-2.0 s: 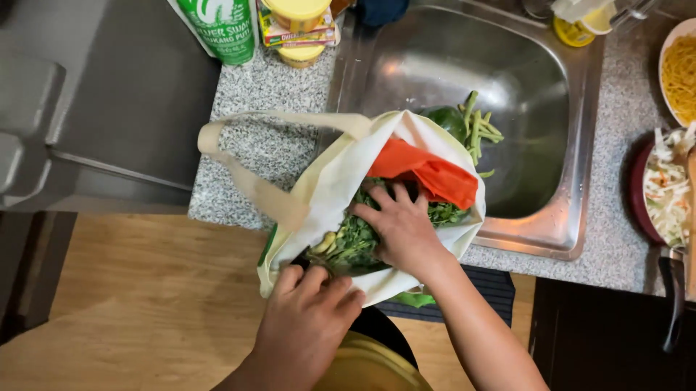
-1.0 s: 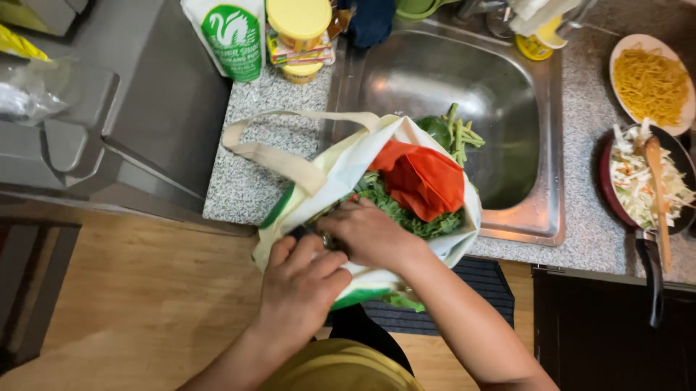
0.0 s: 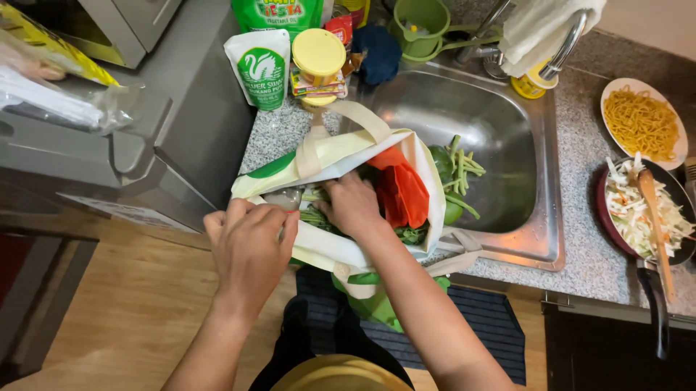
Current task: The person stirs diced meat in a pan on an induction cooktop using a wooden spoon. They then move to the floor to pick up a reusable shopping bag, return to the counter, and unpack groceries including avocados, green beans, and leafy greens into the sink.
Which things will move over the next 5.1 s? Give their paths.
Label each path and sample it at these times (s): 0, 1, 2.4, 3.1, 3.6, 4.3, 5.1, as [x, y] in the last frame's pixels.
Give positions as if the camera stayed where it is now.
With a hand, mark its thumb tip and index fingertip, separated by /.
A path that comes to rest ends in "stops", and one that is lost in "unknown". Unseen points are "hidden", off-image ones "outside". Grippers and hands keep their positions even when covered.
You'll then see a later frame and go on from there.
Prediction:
white canvas tote bag: [343, 201] [336, 195] [344, 208] [357, 271] [404, 333] outside outside
bunch of leafy greens: [353, 212] [348, 201] [361, 216] [367, 276] [414, 337] outside outside
left hand: [298, 215]/[287, 224] [286, 208]/[289, 193] [310, 243]/[303, 234] [252, 267]/[277, 218] [303, 327]/[332, 275] outside outside/[383, 355]
right hand: [318, 206]/[323, 186] [330, 204]/[324, 195] [314, 240]/[310, 213] [328, 291]/[328, 273] [376, 351]/[376, 332] outside outside

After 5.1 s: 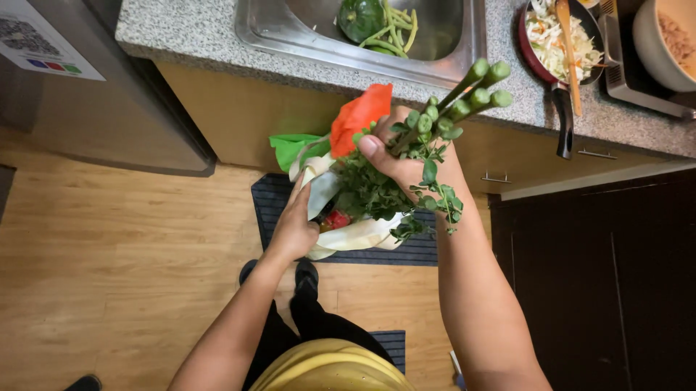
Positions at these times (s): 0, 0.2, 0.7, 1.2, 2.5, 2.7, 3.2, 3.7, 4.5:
white canvas tote bag: [343, 212] [334, 212] [314, 215] [276, 231] [84, 284] [35, 296] outside [65, 217] [65, 217]
bunch of leafy greens: [405, 168] [401, 163] [414, 162] [399, 159] [205, 199] [149, 232] [89, 234] [76, 225] [201, 164]
left hand: [312, 225]/[310, 180] [303, 227]/[299, 183] [286, 233]/[285, 188] [237, 257]/[232, 211] [92, 334]/[29, 333] [57, 338]/outside [25, 296]/outside outside outside
right hand: [366, 139]/[388, 151] [356, 136]/[382, 151] [368, 140]/[400, 165] [344, 149]/[361, 154] [93, 230]/[101, 222] [5, 268]/[7, 262] outside outside [8, 185]/[14, 177]

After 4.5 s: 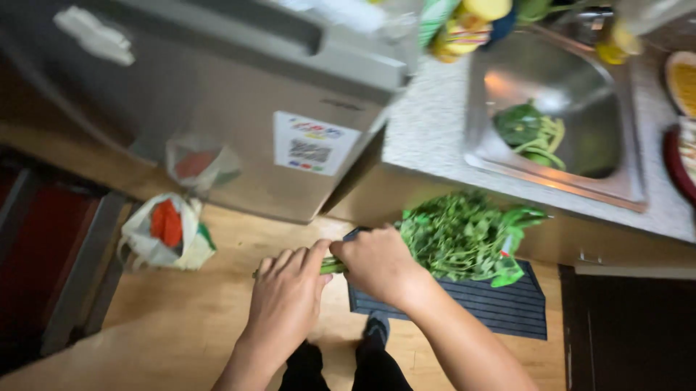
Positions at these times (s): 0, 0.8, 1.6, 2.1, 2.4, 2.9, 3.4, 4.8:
bunch of leafy greens: [435, 241] [436, 100] [463, 115] [434, 106] [434, 130] stops
round dark green squash: [518, 124] [518, 124] [518, 124] [518, 124] [518, 124] [518, 124] [568, 124] [576, 119]
bunch of green beans: [546, 139] [546, 139] [546, 139] [546, 139] [546, 139] [546, 139] [589, 127] [618, 121]
left hand: [327, 279]/[326, 238] [418, 159]/[410, 143] [562, 155]/[572, 145] [550, 98]/[548, 103] [579, 114]/[577, 112] [586, 141]/[589, 139] [578, 126]/[583, 121] [598, 100]/[608, 105]
right hand: [350, 262]/[348, 253] [554, 143]/[549, 126] [585, 178]/[592, 165] [624, 147]/[628, 137] [642, 137]/[641, 129] [627, 168]/[628, 152] [580, 155]/[572, 137] [615, 50]/[615, 44]

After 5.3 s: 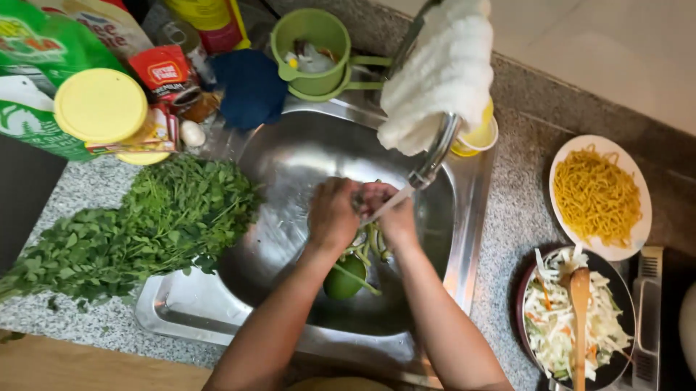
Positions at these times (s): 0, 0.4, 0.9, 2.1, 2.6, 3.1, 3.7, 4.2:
round dark green squash: [339, 217] [350, 215] [337, 187] stops
bunch of green beans: [370, 234] [367, 241] [345, 238] [363, 236] [369, 226] [370, 227] [371, 229] [375, 219]
left hand: [357, 206]/[358, 191] [359, 236]/[349, 201] [338, 270]/[334, 233] [357, 229]/[351, 213] [348, 230]/[354, 216] [376, 231]/[366, 220] [369, 215]/[370, 216] [382, 209]/[377, 205]
right hand: [366, 196]/[367, 187] [367, 212]/[373, 216] [358, 247]/[347, 231] [386, 243]/[385, 219] [397, 212]/[392, 198] [427, 137]/[423, 121] [420, 115]/[443, 93] [398, 192]/[407, 165]

